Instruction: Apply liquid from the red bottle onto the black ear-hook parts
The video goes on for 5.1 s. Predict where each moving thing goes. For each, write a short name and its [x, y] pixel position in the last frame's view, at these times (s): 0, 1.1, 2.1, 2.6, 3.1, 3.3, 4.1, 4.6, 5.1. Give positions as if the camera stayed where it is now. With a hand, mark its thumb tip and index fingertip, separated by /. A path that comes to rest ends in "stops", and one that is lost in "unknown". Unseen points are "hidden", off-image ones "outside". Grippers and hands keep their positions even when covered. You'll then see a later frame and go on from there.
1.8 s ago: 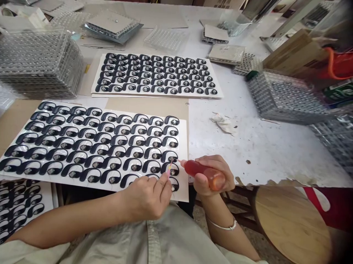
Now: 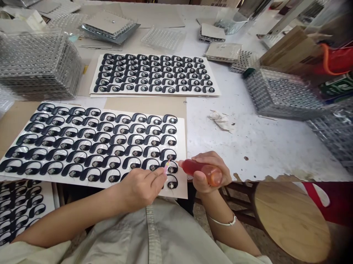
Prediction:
red squeeze bottle: [201, 171] [196, 172] [229, 142] [225, 144] [204, 161] [200, 162] [198, 163] [198, 164] [199, 165]
thin pink pick tool: [165, 170] [149, 165] [138, 169] [172, 171] stops
left hand: [161, 179]/[167, 175] [159, 165]/[163, 163] [144, 165]/[147, 162] [171, 179]/[177, 177] [170, 182]/[174, 179] stops
right hand: [192, 170]/[197, 160] [185, 174]/[192, 162] [264, 131]/[227, 135] [225, 142]/[221, 133] [197, 163]/[198, 151] [190, 163]/[194, 153] [187, 163]/[193, 152] [186, 164]/[194, 152] [186, 164]/[196, 153]

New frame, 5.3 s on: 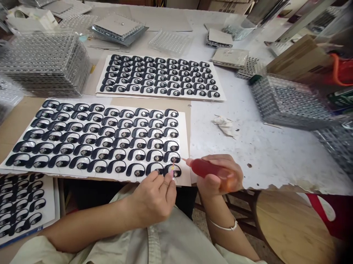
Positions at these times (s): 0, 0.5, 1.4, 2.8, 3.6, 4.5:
red squeeze bottle: [212, 172] [208, 183] [206, 182] [207, 183] [210, 175] [204, 176]
thin pink pick tool: [171, 175] [171, 173] [170, 174] [169, 171] [156, 174] [154, 169]
left hand: [174, 183]/[175, 181] [171, 184]/[174, 181] [172, 184]/[173, 180] [163, 177]/[174, 178] [162, 171]/[169, 171] [161, 168]/[166, 167]
right hand: [206, 175]/[211, 163] [196, 180]/[209, 172] [195, 178]/[205, 171] [197, 178]/[205, 172] [206, 169]/[205, 165] [197, 172]/[202, 166]

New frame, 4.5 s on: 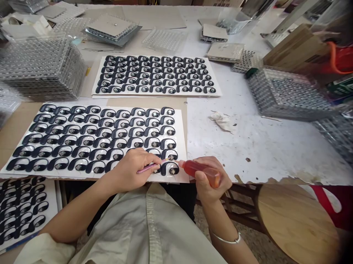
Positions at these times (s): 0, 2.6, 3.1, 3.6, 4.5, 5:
red squeeze bottle: [201, 172] [210, 145] [186, 134] [211, 131] [214, 148] [195, 167]
thin pink pick tool: [151, 167] hidden hidden [133, 174] [161, 174] [164, 176]
right hand: [194, 168]/[198, 162] [236, 132]/[212, 132] [195, 124]/[197, 128] [228, 119]/[212, 125] [223, 147]/[209, 138] [185, 166]/[189, 156]

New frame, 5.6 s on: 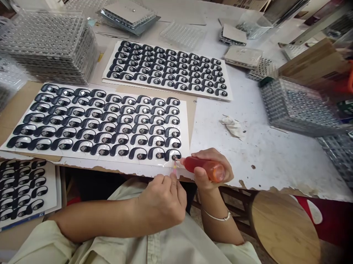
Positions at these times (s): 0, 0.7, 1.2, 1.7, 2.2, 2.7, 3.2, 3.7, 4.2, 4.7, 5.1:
red squeeze bottle: [204, 168] [204, 167] [218, 175] [210, 176] [208, 175] [212, 177] [213, 179] [213, 180] [213, 179] [212, 179] [209, 178]
thin pink pick tool: [174, 173] [174, 174] [174, 173] [174, 173] [174, 173] [174, 174] [174, 173] [172, 172] [171, 171] [160, 173] [156, 166]
left hand: [176, 187]/[179, 181] [177, 187]/[179, 181] [176, 186]/[178, 180] [174, 186]/[179, 180] [175, 187]/[179, 181] [175, 186]/[179, 180] [173, 183]/[176, 178] [170, 181]/[174, 178] [167, 178]/[173, 178] [165, 170]/[169, 171] [164, 166]/[170, 164]
right hand: [193, 165]/[199, 157] [194, 164]/[202, 157] [211, 175]/[217, 164] [196, 173]/[210, 165] [194, 172]/[206, 164] [197, 173]/[210, 166] [197, 174]/[210, 167] [197, 175]/[211, 169] [198, 175]/[208, 168] [199, 175]/[208, 168] [196, 174]/[205, 167]

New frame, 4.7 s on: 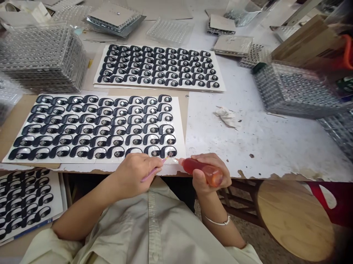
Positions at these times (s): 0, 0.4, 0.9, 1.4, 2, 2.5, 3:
red squeeze bottle: [202, 171] [199, 170] [201, 172] [239, 114] stops
thin pink pick tool: [154, 171] [150, 164] [151, 163] [79, 162] [37, 187] [28, 193] [49, 197]
white sheet of black ear-hooks: [99, 128] [99, 128] [99, 128] [99, 128] [99, 128] [95, 133] [121, 143]
left hand: [158, 167]/[163, 167] [158, 163]/[163, 161] [158, 163]/[164, 162] [72, 153]/[92, 159] [27, 168]/[35, 176] [34, 176]/[37, 185] [45, 175]/[60, 179]
right hand: [192, 168]/[201, 161] [189, 168]/[198, 160] [191, 168]/[198, 161] [236, 128]/[256, 120] [192, 124]/[192, 123] [172, 130]/[174, 125] [180, 142]/[183, 136]

